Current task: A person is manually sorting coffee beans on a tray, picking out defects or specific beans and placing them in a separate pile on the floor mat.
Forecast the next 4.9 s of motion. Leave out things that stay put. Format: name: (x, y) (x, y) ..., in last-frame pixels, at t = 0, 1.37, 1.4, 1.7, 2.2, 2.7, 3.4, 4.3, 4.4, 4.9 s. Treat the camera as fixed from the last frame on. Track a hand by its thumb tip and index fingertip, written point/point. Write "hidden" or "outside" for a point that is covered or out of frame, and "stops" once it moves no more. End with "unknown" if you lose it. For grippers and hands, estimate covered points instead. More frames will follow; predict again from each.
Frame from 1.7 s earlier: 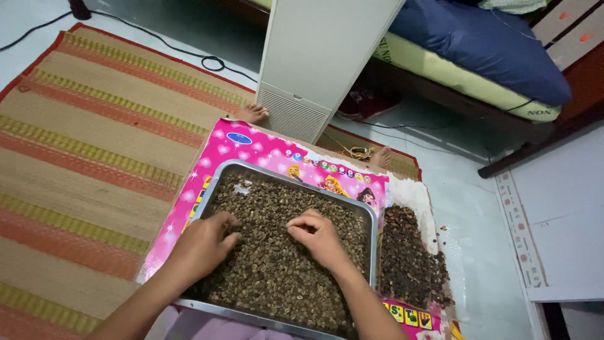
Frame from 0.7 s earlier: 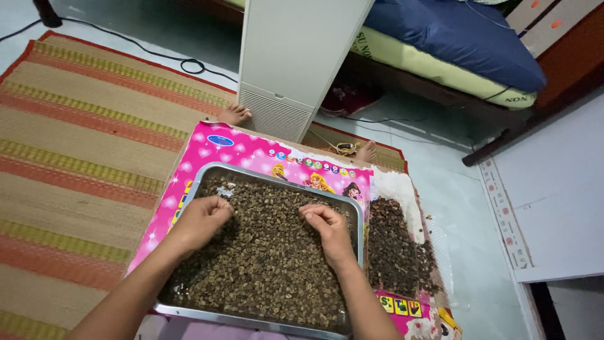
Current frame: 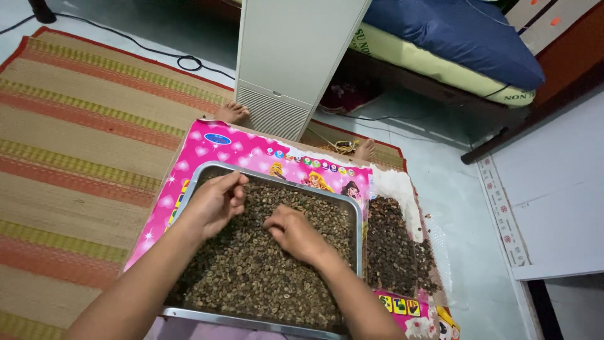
small handful of dark coffee beans: hidden hidden hidden hidden hidden hidden (290, 217) (293, 212) (318, 208) hidden
left hand: (235, 173)/(246, 179) (248, 212)/(248, 206) (249, 215)/(248, 207) (247, 209)/(241, 217) (236, 198)/(238, 193) (254, 194)/(246, 196) (267, 193)/(276, 198) (285, 208)/(301, 186) (268, 198)/(288, 183) (276, 201)/(282, 199)
right hand: (274, 233)/(267, 230) (285, 205)/(285, 199) (287, 204)/(286, 198) (295, 191)/(288, 189) (267, 206)/(270, 209) (273, 210)/(272, 213) (307, 186)/(281, 189) (309, 193)/(295, 199) (337, 190)/(316, 190) (401, 245)/(399, 236)

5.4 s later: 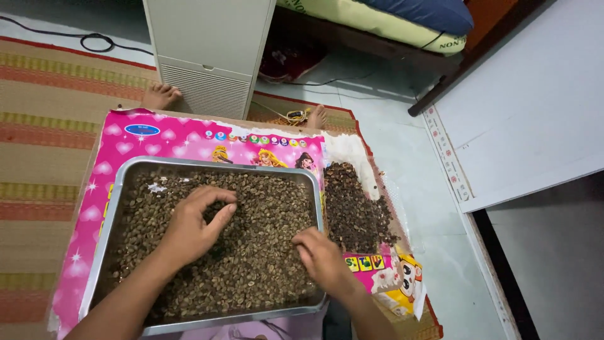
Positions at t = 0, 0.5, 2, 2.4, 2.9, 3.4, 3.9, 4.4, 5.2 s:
left hand: (230, 211)/(232, 202) (239, 224)/(241, 214) (265, 233)/(265, 231) (265, 230)/(266, 228) (279, 246)/(285, 242) (279, 247)/(283, 244) (284, 249)/(280, 250) (247, 213)/(248, 209) (247, 241)/(248, 240)
right hand: (299, 250)/(293, 242) (313, 272)/(313, 268) (309, 264)/(307, 256) (311, 254)/(310, 257) (311, 240)/(289, 242) (298, 258)/(287, 232) (293, 237)/(278, 234) (352, 216)/(357, 198) (298, 290)/(293, 283)

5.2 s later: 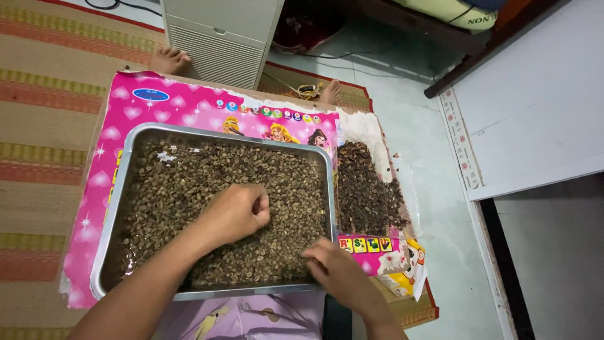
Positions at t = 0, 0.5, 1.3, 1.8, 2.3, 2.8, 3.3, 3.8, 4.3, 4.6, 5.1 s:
left hand: (260, 216)/(261, 214) (236, 202)/(237, 202) (237, 226)/(239, 189) (167, 284)/(164, 261) (246, 268)/(247, 234) (194, 239)/(193, 213) (164, 254)/(162, 239) (169, 247)/(166, 234) (170, 248)/(169, 235) (170, 246)/(171, 236) (203, 269)/(205, 268)
right hand: (308, 267)/(303, 259) (299, 267)/(294, 246) (252, 236)/(246, 187) (307, 274)/(304, 276) (248, 266)/(241, 244) (314, 222)/(307, 196) (270, 252)/(263, 250) (263, 247)/(262, 250) (261, 248)/(263, 252) (264, 247)/(265, 251) (264, 242)/(259, 232)

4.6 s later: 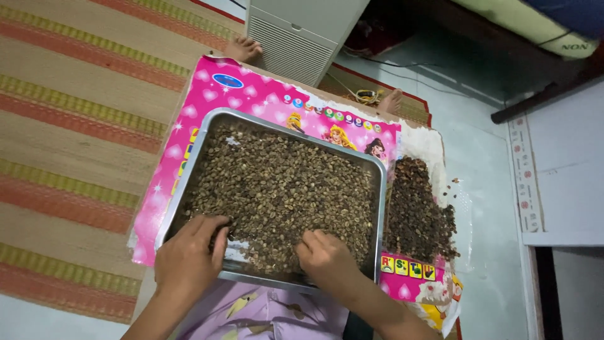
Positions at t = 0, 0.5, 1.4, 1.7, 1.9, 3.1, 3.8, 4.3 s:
left hand: (221, 231)/(222, 221) (244, 258)/(246, 257) (217, 212)/(228, 218) (235, 248)/(239, 240) (238, 242)/(236, 240) (179, 211)/(187, 216) (185, 212)/(192, 216) (226, 222)/(240, 223)
right hand: (306, 250)/(307, 255) (306, 245)/(303, 234) (279, 251)/(275, 253) (284, 256)/(282, 254) (301, 249)/(292, 240) (255, 264)/(255, 257) (248, 262)/(247, 255) (267, 235)/(262, 231)

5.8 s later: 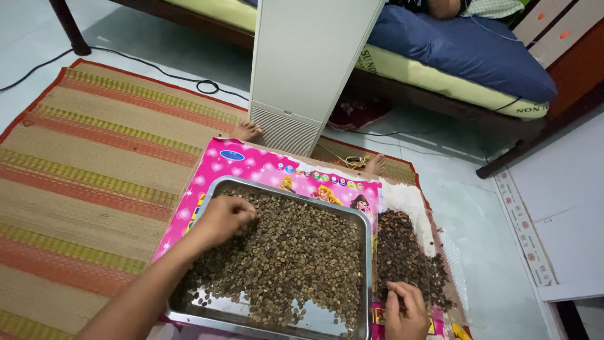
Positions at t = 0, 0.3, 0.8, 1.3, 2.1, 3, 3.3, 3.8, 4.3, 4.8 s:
left hand: (252, 217)/(255, 217) (237, 216)/(241, 215) (243, 232)/(243, 214) (242, 230)/(247, 212) (230, 189)/(241, 184) (247, 259)/(242, 255) (223, 235)/(223, 243) (195, 228)/(198, 238) (296, 277)/(298, 276) (236, 275)/(241, 266)
right hand: (392, 298)/(389, 289) (348, 266)/(342, 256) (273, 282)/(278, 275) (271, 234)/(268, 227) (263, 214)/(260, 217) (285, 233)/(277, 227) (257, 253)/(256, 247) (270, 242)/(267, 248) (279, 260)/(266, 257) (397, 271)/(398, 265)

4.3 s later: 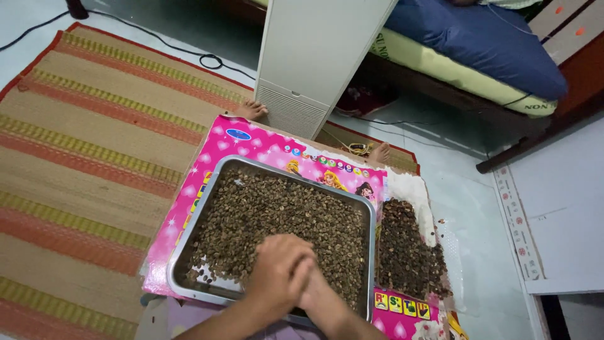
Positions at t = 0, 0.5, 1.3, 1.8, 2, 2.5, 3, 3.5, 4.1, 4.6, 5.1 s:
left hand: (308, 263)/(310, 262) (244, 257)/(249, 249) (233, 259)/(239, 247) (184, 230)/(191, 228) (191, 236)/(199, 222) (218, 238)/(211, 236) (316, 281)/(319, 274) (327, 304)/(336, 284) (227, 256)/(222, 232) stops
right hand: (287, 245)/(274, 241) (404, 260)/(405, 254) (329, 259)/(325, 251) (264, 238)/(266, 233) (267, 240)/(270, 243) (312, 269)/(311, 271) (315, 282)/(301, 274) (365, 276)/(353, 260) (336, 255)/(351, 231) (284, 279)/(269, 252) (331, 240)/(326, 233)

